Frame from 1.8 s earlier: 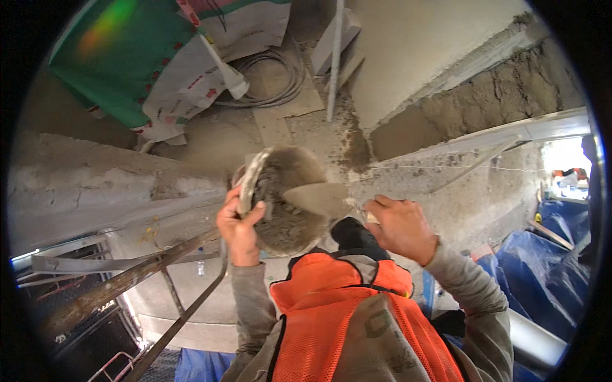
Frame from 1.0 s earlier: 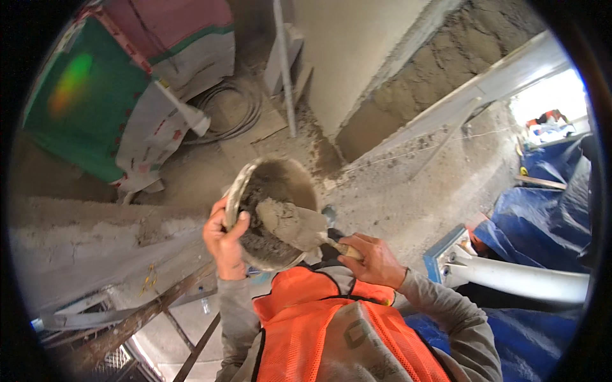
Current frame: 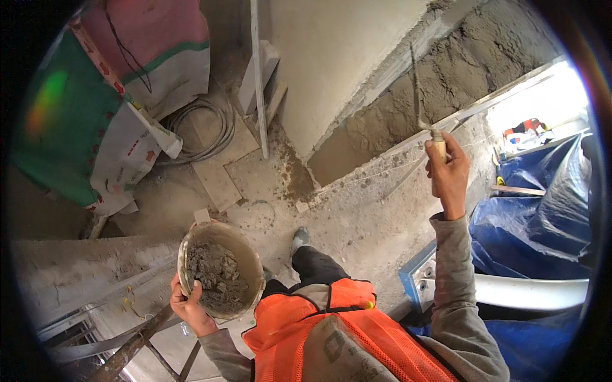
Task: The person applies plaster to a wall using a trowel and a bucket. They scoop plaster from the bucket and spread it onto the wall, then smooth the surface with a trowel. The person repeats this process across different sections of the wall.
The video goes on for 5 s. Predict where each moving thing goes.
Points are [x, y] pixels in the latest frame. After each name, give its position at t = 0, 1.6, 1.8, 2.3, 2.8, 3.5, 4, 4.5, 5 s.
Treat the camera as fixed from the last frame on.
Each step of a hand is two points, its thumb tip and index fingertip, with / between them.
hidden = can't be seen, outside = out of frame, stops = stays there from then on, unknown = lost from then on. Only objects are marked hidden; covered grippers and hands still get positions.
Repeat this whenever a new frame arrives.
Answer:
wooden-handled steel trowel: [421, 110] [387, 148] [397, 148] [407, 182] [361, 155] [415, 175] [355, 155] [379, 136] [422, 164]
left hand: [197, 283]/[192, 286] [209, 290]/[200, 281] [209, 290]/[199, 280] [201, 291]/[191, 278] [201, 291]/[190, 282] [209, 289]/[199, 279] [207, 295]/[196, 282] [208, 292]/[197, 282] [204, 290]/[191, 269]
right hand: [429, 146]/[431, 137] [378, 173]/[376, 176] [390, 166]/[386, 169] [393, 201]/[389, 202] [352, 170]/[354, 170] [409, 194]/[404, 200] [344, 171]/[347, 174] [366, 155]/[366, 162] [413, 183]/[408, 186]

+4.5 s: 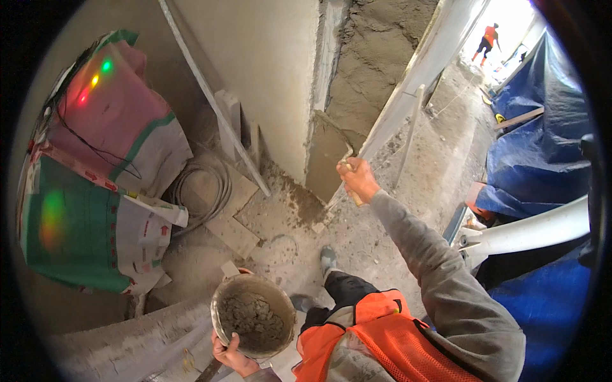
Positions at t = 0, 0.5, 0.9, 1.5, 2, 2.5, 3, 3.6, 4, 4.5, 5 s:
round plaster bucket: [253, 316] [251, 314] [252, 309] [259, 309] [260, 306] [250, 314] [253, 320] [250, 314] [246, 304] [249, 311] [247, 314]
wooden-handled steel trowel: [344, 143] [390, 156] [304, 269] [287, 322] [302, 313] [324, 231] [287, 225] [277, 328] [294, 300] [389, 138] [279, 287]
left hand: [238, 336]/[228, 330] [235, 335]/[219, 321] [233, 326]/[217, 314] [242, 315]/[236, 315] [236, 316]/[229, 310] [233, 327]/[221, 318] [239, 331]/[230, 326] [234, 321]/[227, 315] [229, 318]/[222, 311] [230, 324]/[223, 319] [232, 322]/[226, 321]
right hand: [339, 166]/[343, 173] [388, 178]/[385, 183] [339, 289]/[335, 281] [319, 333]/[317, 323] [340, 324]/[337, 312] [375, 224]/[369, 221] [342, 230]/[335, 216] [311, 332]/[301, 321] [335, 313]/[330, 299] [388, 149]/[386, 147] [321, 294]/[316, 288]

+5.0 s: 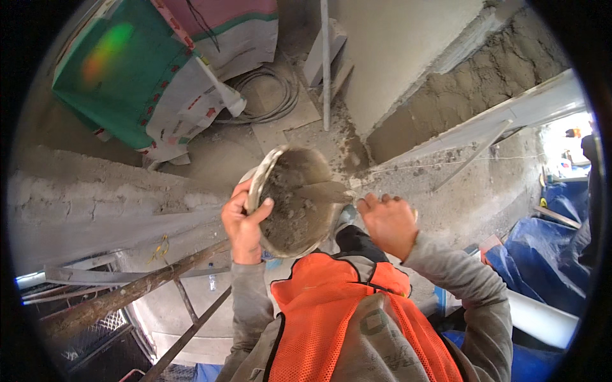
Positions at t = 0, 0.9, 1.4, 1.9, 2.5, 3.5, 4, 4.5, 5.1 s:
round plaster bucket: [292, 202] [306, 199] [302, 203] [300, 209] [298, 218] [304, 215] [302, 214] [298, 207] [299, 207]
wooden-handled steel trowel: [335, 194] [355, 214] [531, 113] [411, 133] [439, 92] [439, 113] [449, 122] [477, 120] [509, 150]
left hand: [270, 203]/[264, 200] [277, 200]/[272, 196] [273, 205]/[269, 196] [271, 214]/[266, 209] [268, 227]/[262, 218] [274, 222]/[268, 215] [272, 219]/[266, 217] [270, 213]/[265, 199] [270, 211]/[264, 205]
right hand: [371, 221]/[369, 212] [394, 249]/[396, 229] [533, 148]/[528, 146] [422, 151]/[420, 156] [433, 103]/[426, 104] [431, 128]/[429, 130] [437, 139]/[442, 139] [468, 140]/[461, 146] [500, 177]/[488, 174]

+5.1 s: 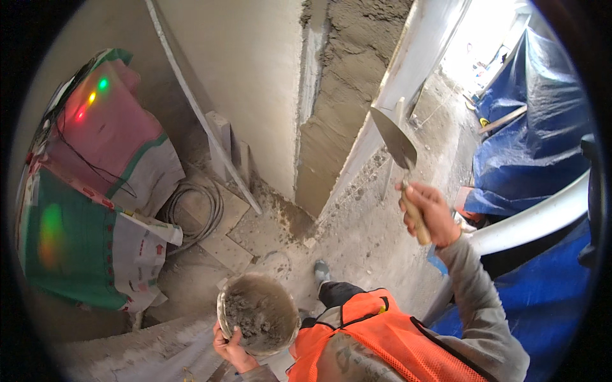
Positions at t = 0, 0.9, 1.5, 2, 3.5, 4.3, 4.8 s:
round plaster bucket: [258, 314] [258, 315] [257, 297] [262, 293] [259, 305] [264, 315] [266, 313]
wooden-handled steel trowel: [402, 156] [352, 147] [321, 240] [292, 315] [327, 269] [335, 205] [345, 189]
left hand: [239, 329]/[232, 327] [236, 334]/[225, 325] [233, 305]/[220, 296] [241, 301]/[233, 295] [239, 317]/[234, 315] [246, 332]/[242, 335] [246, 328]/[242, 330]
right hand: [406, 189]/[394, 193] [356, 173]/[350, 177] [336, 275]/[331, 272] [317, 325]/[315, 319] [368, 268]/[367, 263] [347, 224]/[350, 213] [352, 211]/[354, 205]

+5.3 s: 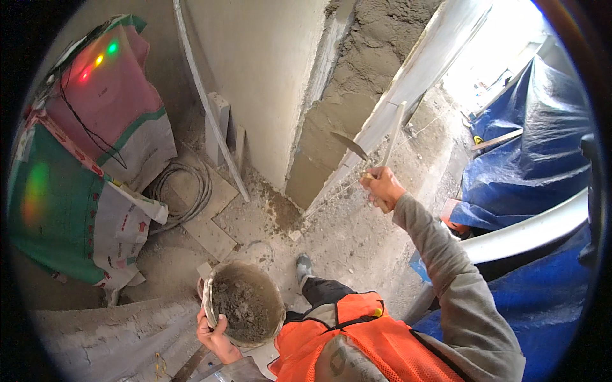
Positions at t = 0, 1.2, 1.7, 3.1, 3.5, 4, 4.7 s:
round plaster bucket: [244, 304] [250, 279] [252, 275] [240, 294] [239, 285] [238, 281] [235, 277]
wooden-handled steel trowel: [360, 153] [266, 282] [274, 261] [377, 74] [271, 253] [258, 301] [288, 261]
left hand: [225, 317]/[219, 319] [227, 288]/[219, 278] [237, 276]/[231, 277] [220, 304]/[213, 306] [220, 294]/[212, 287] [220, 289]/[214, 286] [208, 289]/[203, 289]
right hand: [361, 180]/[363, 182] [306, 297]/[301, 285] [309, 279]/[310, 272] [397, 110]/[393, 110] [313, 254]/[308, 242] [296, 312]/[288, 304] [346, 264]/[337, 246]

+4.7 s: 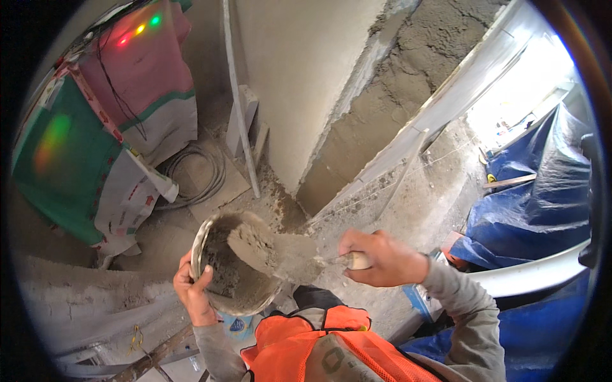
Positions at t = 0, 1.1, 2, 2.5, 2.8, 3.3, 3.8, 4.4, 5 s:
round plaster bucket: [238, 264] [258, 257] [243, 254] [224, 268] [230, 269] [242, 259] [248, 257] [256, 267] [238, 257]
wooden-handled steel trowel: [295, 256] [263, 260] [293, 262] [408, 123] [367, 132] [248, 240] [252, 268] [271, 295] [285, 266]
left hand: [210, 270]/[204, 269] [230, 259]/[218, 260] [216, 258]/[209, 260] [197, 277]/[191, 271] [205, 278]/[199, 269] [215, 267]/[210, 260] [220, 268]/[213, 270] [232, 271]/[223, 277] [208, 267]/[206, 263]
right hand: [349, 269]/[343, 250] [279, 289]/[281, 283] [332, 284]/[332, 264] [417, 130]/[412, 130] [405, 159]/[401, 151] [278, 265]/[275, 255] [287, 286]/[285, 276] [304, 316]/[301, 302] [330, 282]/[328, 267]

